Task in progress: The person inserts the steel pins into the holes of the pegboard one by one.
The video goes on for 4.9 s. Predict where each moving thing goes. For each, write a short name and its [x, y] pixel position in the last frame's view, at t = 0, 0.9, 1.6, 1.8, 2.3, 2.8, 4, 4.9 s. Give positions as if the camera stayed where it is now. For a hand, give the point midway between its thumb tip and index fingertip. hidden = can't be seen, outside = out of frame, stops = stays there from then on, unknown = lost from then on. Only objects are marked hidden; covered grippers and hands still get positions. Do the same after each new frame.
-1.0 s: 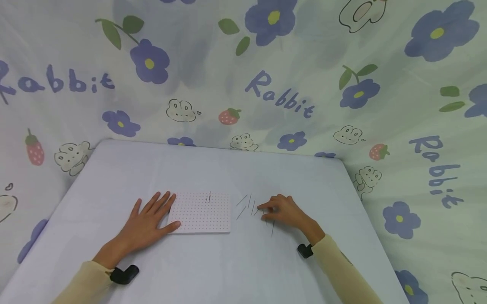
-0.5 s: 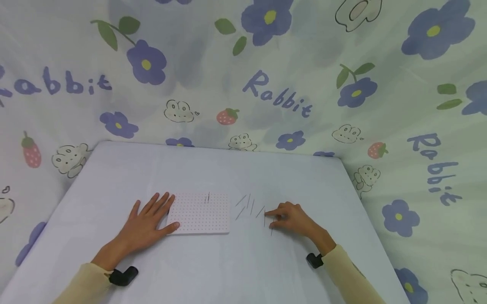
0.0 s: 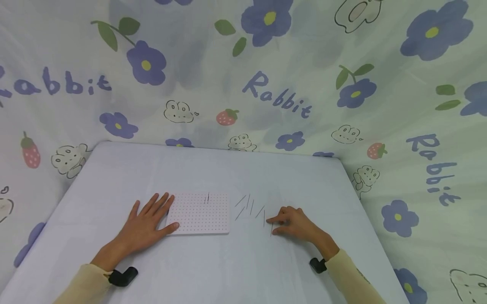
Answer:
thin steel pin: [272, 229] [272, 230] [271, 232] [270, 233] [270, 234] [271, 234] [258, 225] [232, 205]
right hand: [262, 230] [263, 234] [264, 236] [264, 236] [264, 237] [265, 237] [251, 228] [225, 206]

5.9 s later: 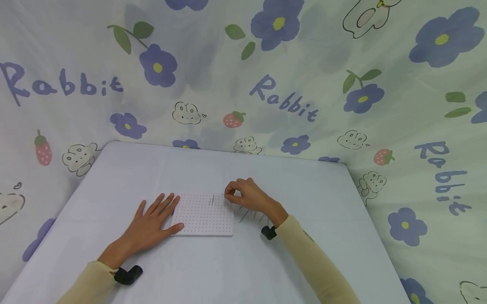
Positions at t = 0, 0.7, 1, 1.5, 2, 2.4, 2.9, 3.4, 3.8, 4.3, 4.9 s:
right hand: [217, 199] [212, 198] [210, 199] [208, 200] [207, 202] [208, 201] [208, 200] [229, 194] [250, 205] [256, 216] [260, 227]

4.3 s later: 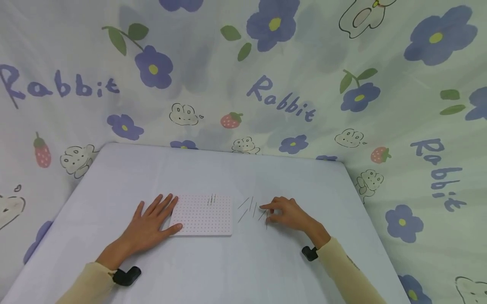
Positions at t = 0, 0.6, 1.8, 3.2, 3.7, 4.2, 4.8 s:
right hand: [255, 216] [259, 226] [262, 230] stops

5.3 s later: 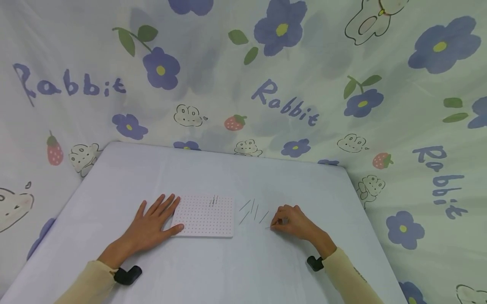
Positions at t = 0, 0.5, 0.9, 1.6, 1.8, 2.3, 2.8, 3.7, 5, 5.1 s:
thin steel pin: [270, 227] [269, 226] [266, 221] [254, 211] [250, 208] [239, 204] [235, 201] [225, 201] [220, 202] [220, 202]
right hand: [264, 230] [264, 229] [260, 223] [247, 212] [243, 210] [232, 204] [227, 200] [218, 198] [213, 202] [213, 202]

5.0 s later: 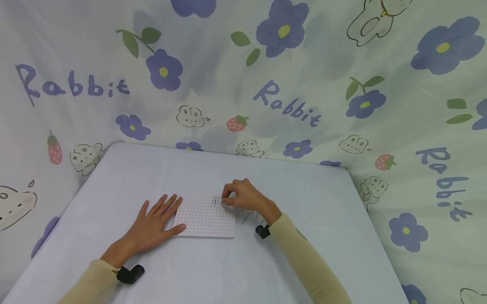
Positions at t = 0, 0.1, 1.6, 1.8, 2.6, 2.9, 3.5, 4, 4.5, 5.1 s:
right hand: [215, 202] [215, 202] [226, 205] [237, 206] [257, 220] [258, 220] [258, 223] [260, 225] stops

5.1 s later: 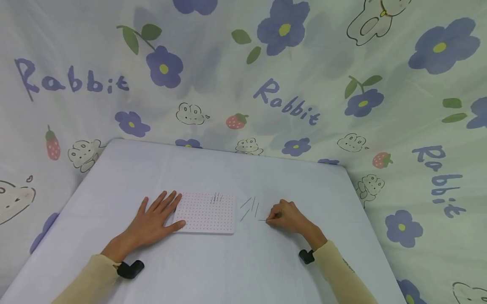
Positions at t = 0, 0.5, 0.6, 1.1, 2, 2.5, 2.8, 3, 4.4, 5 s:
thin steel pin: [264, 220] [264, 220] [264, 220] [264, 220] [257, 210] [249, 204] [245, 201] [242, 200] [225, 201] [224, 201]
right hand: [260, 224] [259, 224] [260, 224] [260, 224] [252, 213] [243, 207] [239, 204] [236, 203] [216, 202] [216, 203]

